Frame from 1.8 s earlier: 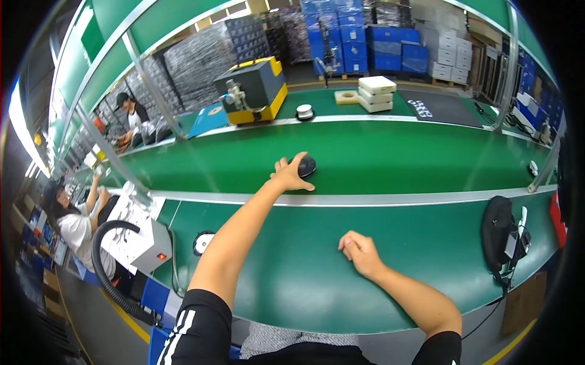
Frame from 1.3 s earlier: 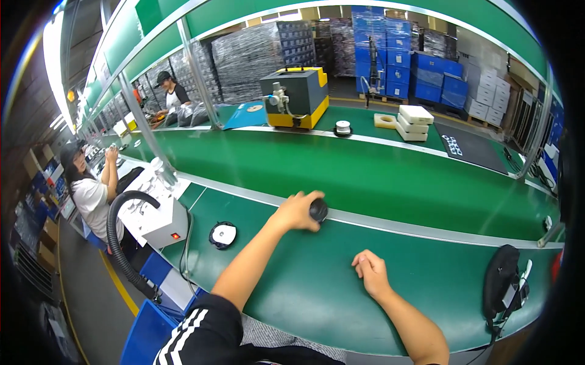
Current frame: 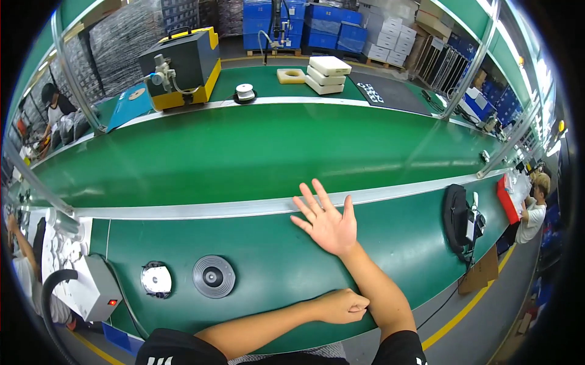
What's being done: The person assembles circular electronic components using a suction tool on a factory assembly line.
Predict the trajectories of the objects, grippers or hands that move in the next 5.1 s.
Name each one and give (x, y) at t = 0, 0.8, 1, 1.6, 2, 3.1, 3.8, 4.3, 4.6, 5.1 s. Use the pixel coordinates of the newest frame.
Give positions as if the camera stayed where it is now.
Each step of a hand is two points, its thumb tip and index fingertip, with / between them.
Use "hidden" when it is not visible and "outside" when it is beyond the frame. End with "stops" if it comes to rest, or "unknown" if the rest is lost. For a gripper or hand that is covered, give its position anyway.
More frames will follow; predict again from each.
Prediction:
right hand: (353, 193)/(315, 181) (335, 218)/(285, 224) (335, 219)/(285, 226) (339, 217)/(285, 224) (326, 226)/(296, 226) (328, 215)/(294, 216) (314, 209)/(286, 215) (312, 206)/(284, 214) stops

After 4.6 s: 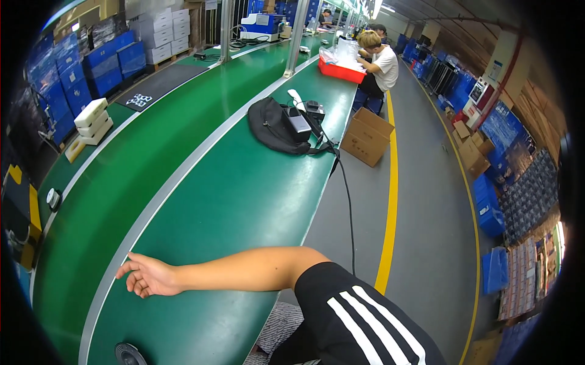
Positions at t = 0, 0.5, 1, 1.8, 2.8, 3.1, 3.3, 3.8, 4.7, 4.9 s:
white cloth: (295, 98) (295, 98) (295, 98) (295, 98) (295, 98) (295, 98) (296, 98) (277, 88) (147, 278) (132, 286)
right hand: (129, 251)/(121, 276) (124, 248)/(117, 275) (124, 251)/(117, 278) (124, 250)/(117, 275) (164, 126)/(157, 143) (286, 88)/(294, 88) (298, 92)/(307, 91) (282, 85)/(284, 80) (139, 265)/(152, 268) (138, 287)/(127, 273)

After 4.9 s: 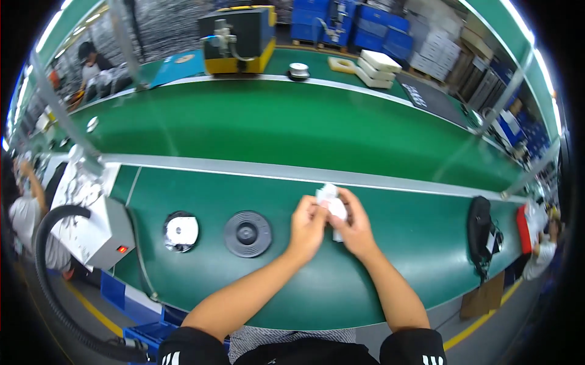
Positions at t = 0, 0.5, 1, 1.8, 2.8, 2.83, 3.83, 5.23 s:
white cloth: (333, 206) (333, 205) (336, 206) (329, 225) (347, 204) (346, 204) (332, 206) (342, 219)
left hand: (325, 204)/(326, 208) (315, 195)/(315, 203) (313, 194)/(313, 203) (319, 200)/(319, 204) (329, 205)/(339, 204) (328, 205)/(339, 203) (311, 191)/(319, 188) (329, 204)/(333, 207)
right hand: (335, 213)/(337, 195) (346, 210)/(353, 220) (349, 211)/(353, 220) (409, 187)/(365, 182) (350, 228)/(337, 203) (350, 228)/(338, 202) (447, 226)/(379, 228) (399, 195)/(363, 184)

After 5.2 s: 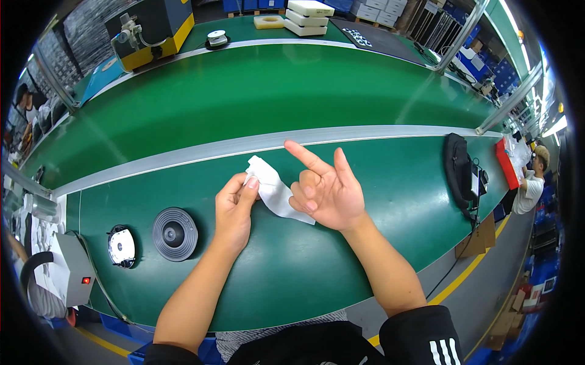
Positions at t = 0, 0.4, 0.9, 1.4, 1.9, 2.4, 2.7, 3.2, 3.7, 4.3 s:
white cloth: (275, 192) (273, 194) (269, 189) (284, 191) (282, 212) (273, 219) (256, 212) (248, 187) (258, 181) (289, 189)
left hand: (253, 178)/(262, 180) (254, 179)/(263, 181) (252, 182)/(261, 180) (274, 195)/(281, 197) (268, 189)/(272, 204) (252, 183)/(258, 200) (223, 174)/(239, 174) (210, 176)/(220, 177) (241, 179)/(248, 188) (287, 209)/(283, 183)
right hand: (341, 147)/(288, 143) (406, 190)/(276, 190) (353, 227)/(274, 187) (277, 195)/(298, 203) (274, 194)/(268, 213) (267, 206)/(258, 217) (282, 192)/(265, 191) (267, 220)/(253, 198) (278, 199)/(274, 190) (284, 191)/(288, 187)

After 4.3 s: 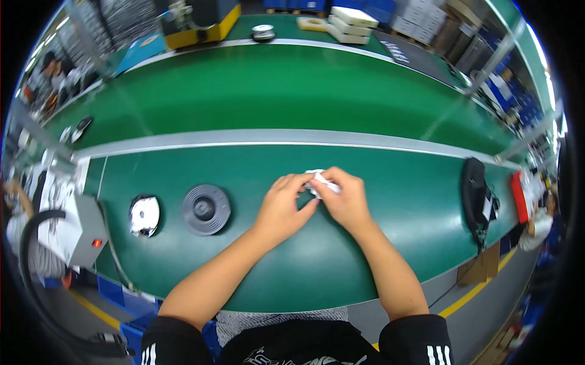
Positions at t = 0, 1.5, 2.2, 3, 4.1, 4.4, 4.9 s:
white cloth: (319, 182) (315, 179) (333, 168) (336, 161) (319, 183) (309, 183) (317, 178)
left hand: (314, 201)/(314, 176) (303, 171)/(302, 175) (296, 162)/(298, 171) (295, 159)/(296, 171) (306, 187)/(301, 189) (299, 175)/(302, 183) (318, 174)/(316, 186)
right hand: (314, 184)/(317, 181) (326, 182)/(319, 177) (363, 154)/(365, 170) (378, 143)/(376, 156) (333, 179)/(330, 166) (312, 199)/(303, 182) (325, 190)/(324, 177)

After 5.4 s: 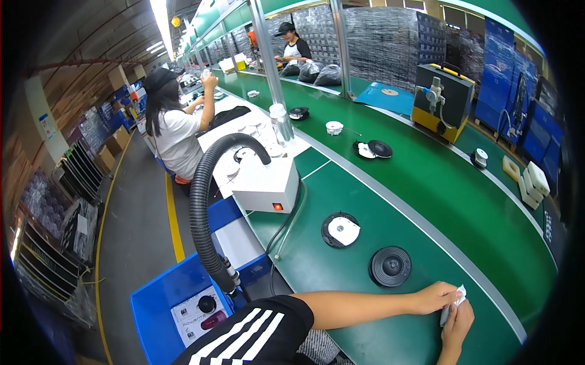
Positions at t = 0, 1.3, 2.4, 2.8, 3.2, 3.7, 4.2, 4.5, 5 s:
white cloth: (453, 303) (447, 322) (435, 314) (442, 314) (434, 316) (452, 321) (450, 306) hidden hidden
left hand: (461, 294)/(448, 306) (459, 294)/(450, 309) (441, 292)/(433, 298) (442, 288)/(437, 297) (436, 304)/(435, 309) (454, 305)/(444, 313) (444, 295)/(436, 304) (451, 296)/(437, 304) (451, 298)/(434, 305)
right hand: (453, 305)/(454, 305) (464, 305)/(452, 317) (447, 299)/(441, 310) (458, 300)/(451, 306) (435, 309)/(444, 302) (458, 313)/(460, 317) (458, 311)/(460, 313) unknown

